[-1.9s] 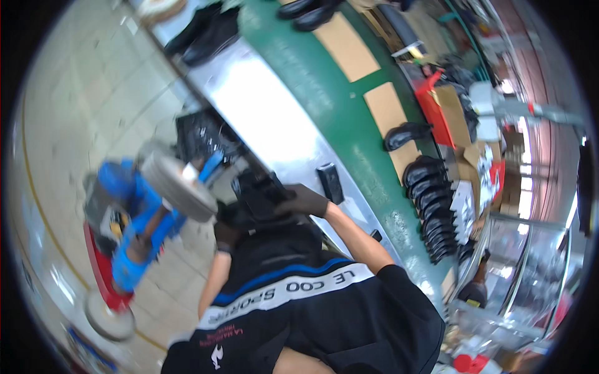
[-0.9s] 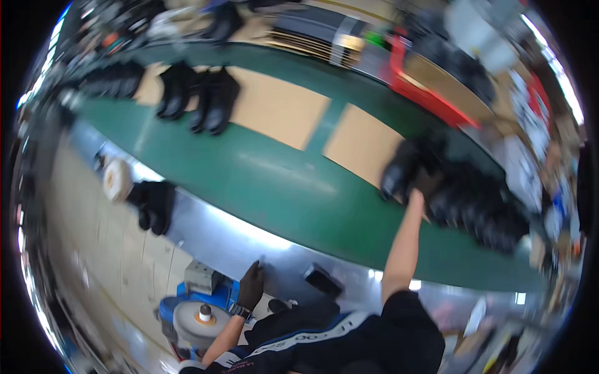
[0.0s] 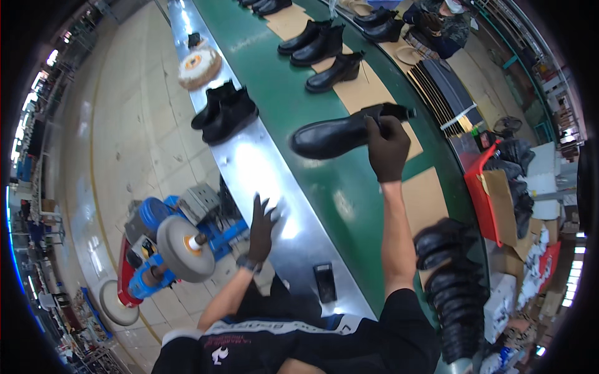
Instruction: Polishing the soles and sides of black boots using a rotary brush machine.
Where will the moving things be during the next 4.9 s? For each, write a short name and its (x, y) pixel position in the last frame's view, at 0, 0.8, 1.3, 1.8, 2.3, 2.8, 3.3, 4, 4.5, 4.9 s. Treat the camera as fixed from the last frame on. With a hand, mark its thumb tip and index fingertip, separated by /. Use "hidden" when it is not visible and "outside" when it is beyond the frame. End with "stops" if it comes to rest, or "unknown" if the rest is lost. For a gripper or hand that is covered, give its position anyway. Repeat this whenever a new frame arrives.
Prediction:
black ankle boot: (342, 134) (260, 304) (252, 275) (242, 300) (228, 285) (258, 274) (226, 285) (228, 305) (245, 292) (234, 290)
left hand: (272, 219)/(255, 199) (220, 273)/(235, 269) (220, 244)/(234, 239) (218, 263)/(237, 262) (229, 263)/(240, 256) (240, 258)/(244, 252) (190, 269)/(192, 268) (257, 298)/(255, 293) (217, 266)/(233, 265) (219, 277)/(216, 270)
right hand: (367, 121)/(372, 123) (281, 325)/(282, 309) (249, 282)/(247, 280) (247, 325)/(243, 296) (239, 295)/(226, 273) (246, 291)/(248, 280) (251, 274)/(244, 280) (232, 304)/(233, 292) (237, 290)/(232, 288) (225, 292)/(225, 296)

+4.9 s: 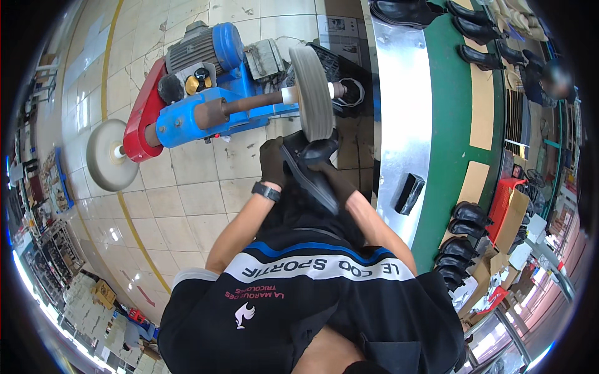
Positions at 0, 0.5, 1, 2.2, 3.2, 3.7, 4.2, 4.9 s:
black ankle boot: (311, 166) (318, 166) (327, 177) (316, 161) (292, 149) (464, 171) (472, 196) (475, 205)
left hand: (287, 146)/(282, 137) (285, 146)/(299, 140) (301, 136)/(311, 140) (285, 152)/(296, 138) (262, 151)/(260, 146) (328, 132)/(347, 147) (351, 120)/(348, 129) (358, 126)/(348, 123)
right hand: (313, 166)/(298, 171) (326, 205)/(343, 165) (332, 194)/(336, 173) (342, 148)/(327, 145) (314, 126)/(305, 133) (449, 199)/(446, 194) (449, 194)/(447, 191) (476, 66)/(478, 68)

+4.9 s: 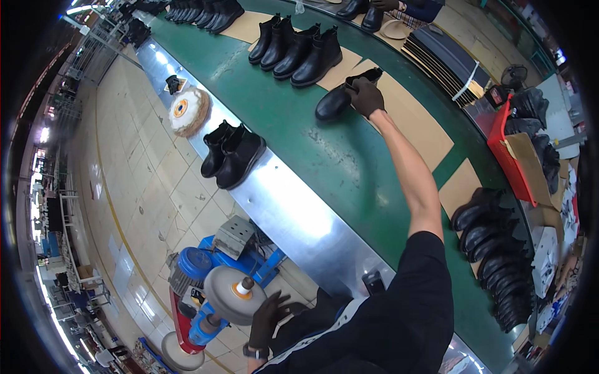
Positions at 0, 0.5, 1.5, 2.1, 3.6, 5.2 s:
black ankle boot: (343, 97) (310, 307) (307, 314) (310, 304) (300, 304) (298, 316)
left hand: (273, 302)/(278, 292) (283, 310)/(258, 272) (264, 294)/(282, 282) (263, 289)/(277, 278) (267, 301)/(275, 295) (266, 301)/(279, 296)
right hand: (347, 92)/(352, 87) (359, 301)/(376, 289) (312, 324)/(310, 318) (316, 315)/(315, 309) (308, 300)/(305, 298) (291, 317)/(288, 319)

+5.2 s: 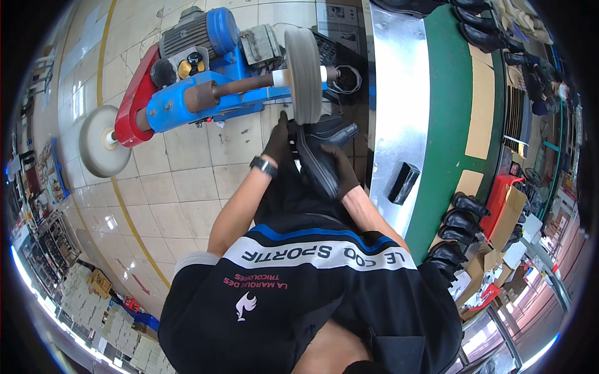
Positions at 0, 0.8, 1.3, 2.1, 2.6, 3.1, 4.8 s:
black ankle boot: (320, 154) (315, 150) (301, 150) (337, 162) (333, 163) (311, 151) (464, 182)
left hand: (286, 116)/(301, 121) (294, 107)/(302, 113) (268, 130)/(274, 135) (309, 138)/(319, 123) (318, 128)/(321, 110) (282, 114)/(295, 122) (457, 96)/(457, 96)
right hand: (325, 148)/(309, 150) (318, 141)/(303, 143) (314, 181)/(325, 151) (352, 184)/(339, 173) (356, 164)/(361, 151) (337, 140)/(323, 143) (445, 208)/(444, 201)

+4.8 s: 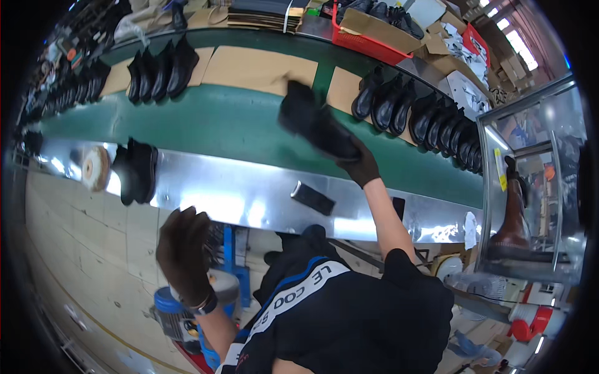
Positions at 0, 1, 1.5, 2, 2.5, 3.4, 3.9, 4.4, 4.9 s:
black ankle boot: (316, 122) (352, 86) stops
black ankle boot: (183, 68) (182, 76) (193, 93) (249, 234) (282, 279) (292, 274) (298, 284) stops
black polishing wax block: (313, 197) (313, 197) (313, 197) (313, 197) (313, 197) (300, 191) (253, 269) (253, 264) (264, 225)
left hand: (182, 232)/(188, 210) (235, 280)/(239, 274) (231, 260)/(215, 253) (216, 248)/(211, 229) (247, 286)/(255, 273) (257, 281)/(262, 274) (267, 294)/(272, 290) (270, 295)/(274, 291) (265, 293)/(270, 286)
right hand: (347, 145)/(341, 140) (176, 73)/(180, 57) (200, 71)/(204, 67) (285, 201)/(286, 172) (312, 274)/(303, 267) (310, 203)/(306, 180) (264, 279)/(247, 255) (264, 277)/(246, 251) (271, 243)/(262, 222)

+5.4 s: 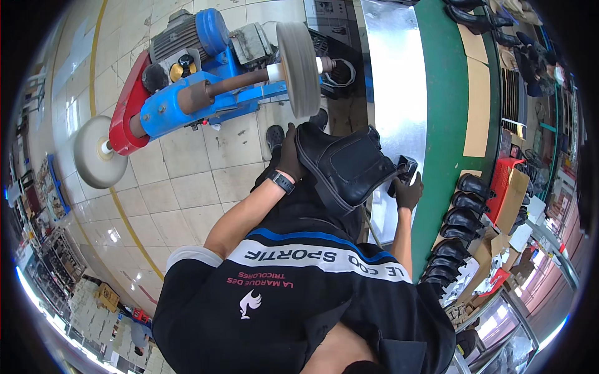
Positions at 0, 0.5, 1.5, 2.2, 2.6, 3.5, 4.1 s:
black ankle boot: (344, 166) (336, 163) (308, 162) (336, 150) (299, 137) (311, 148) (309, 137)
left hand: (296, 122)/(318, 128) (292, 112)/(313, 114) (294, 111)/(313, 115) (298, 118)/(306, 114) (248, 120)/(251, 118) (368, 154)/(367, 152) (294, 101)/(294, 96)
right hand: (395, 181)/(413, 173) (344, 182)/(338, 172) (327, 191)/(318, 146) (339, 169)/(337, 151) (337, 128)/(326, 134) (302, 154)/(304, 131) (314, 120)/(296, 120)

